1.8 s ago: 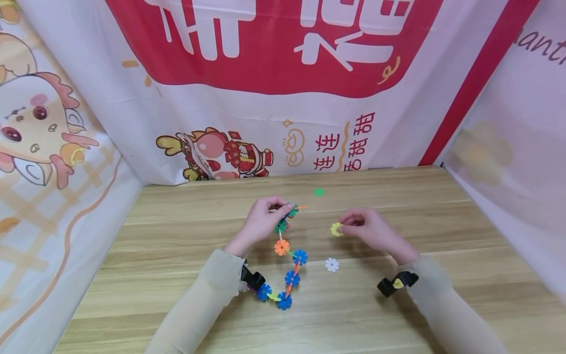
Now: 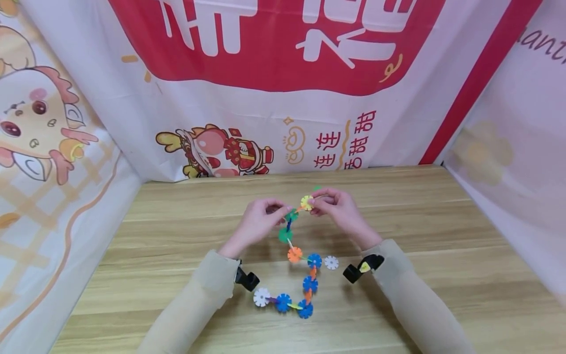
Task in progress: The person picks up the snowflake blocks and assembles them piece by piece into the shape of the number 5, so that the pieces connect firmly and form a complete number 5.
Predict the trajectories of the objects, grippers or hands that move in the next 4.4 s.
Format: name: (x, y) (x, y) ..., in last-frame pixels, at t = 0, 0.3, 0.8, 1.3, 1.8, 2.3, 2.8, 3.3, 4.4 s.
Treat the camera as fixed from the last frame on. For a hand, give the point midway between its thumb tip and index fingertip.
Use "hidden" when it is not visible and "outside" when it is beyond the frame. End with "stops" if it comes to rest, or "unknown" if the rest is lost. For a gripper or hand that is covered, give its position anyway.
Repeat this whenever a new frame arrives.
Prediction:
yellow snowflake block: (307, 203) (302, 204) (299, 201) (296, 201) (294, 203) stops
white snowflake block: (331, 263) (331, 263) (331, 263) (330, 261) (328, 253) (315, 208) (308, 205) (304, 205) (303, 204)
right hand: (306, 199) (301, 198) (311, 209) (326, 261) (323, 251) (311, 206) (305, 204) (300, 206) (316, 189)

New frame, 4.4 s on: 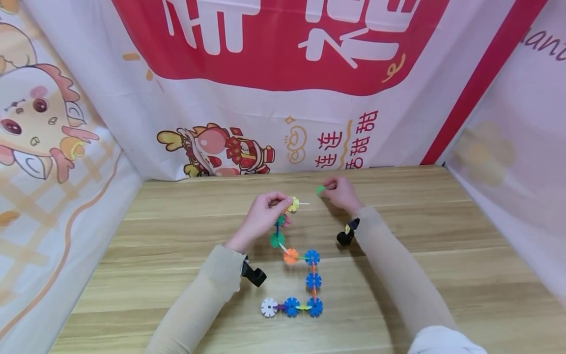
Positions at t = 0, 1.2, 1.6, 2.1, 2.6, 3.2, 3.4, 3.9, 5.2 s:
multicolored snowflake block chain: (291, 256) (291, 258) (292, 259) (290, 260) (287, 260) (291, 252) (290, 249) (291, 250) (301, 217)
light green snowflake block: (321, 191) (313, 205) (312, 205) (309, 205) (307, 208) (312, 199) (311, 196) (310, 199) hidden
left hand: (288, 201) (287, 203) (290, 205) (295, 208) (295, 209) (287, 200) (286, 196) (285, 199) (283, 215)
right hand: (317, 189) (313, 203) (312, 203) (309, 203) (306, 205) (311, 196) (314, 210) (295, 301) (314, 198)

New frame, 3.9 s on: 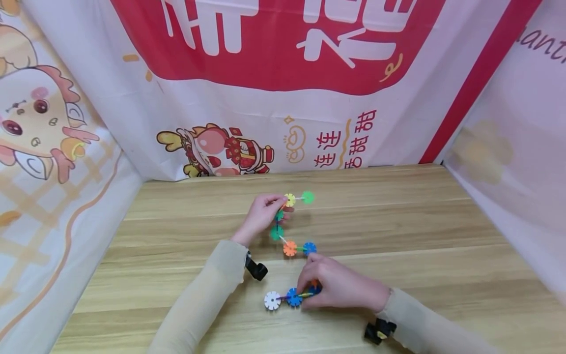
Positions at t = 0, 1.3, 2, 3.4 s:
multicolored snowflake block chain: (290, 249) (300, 215) (304, 212) (306, 213)
yellow snowflake block: (290, 200) hidden hidden (303, 257)
white snowflake block: (299, 199) hidden (315, 241) (294, 258)
light green snowflake block: (309, 198) hidden (321, 250) (283, 259)
left hand: (284, 198) (283, 214) (274, 205) (273, 174)
right hand: (294, 299) (313, 196) (309, 182) (316, 217)

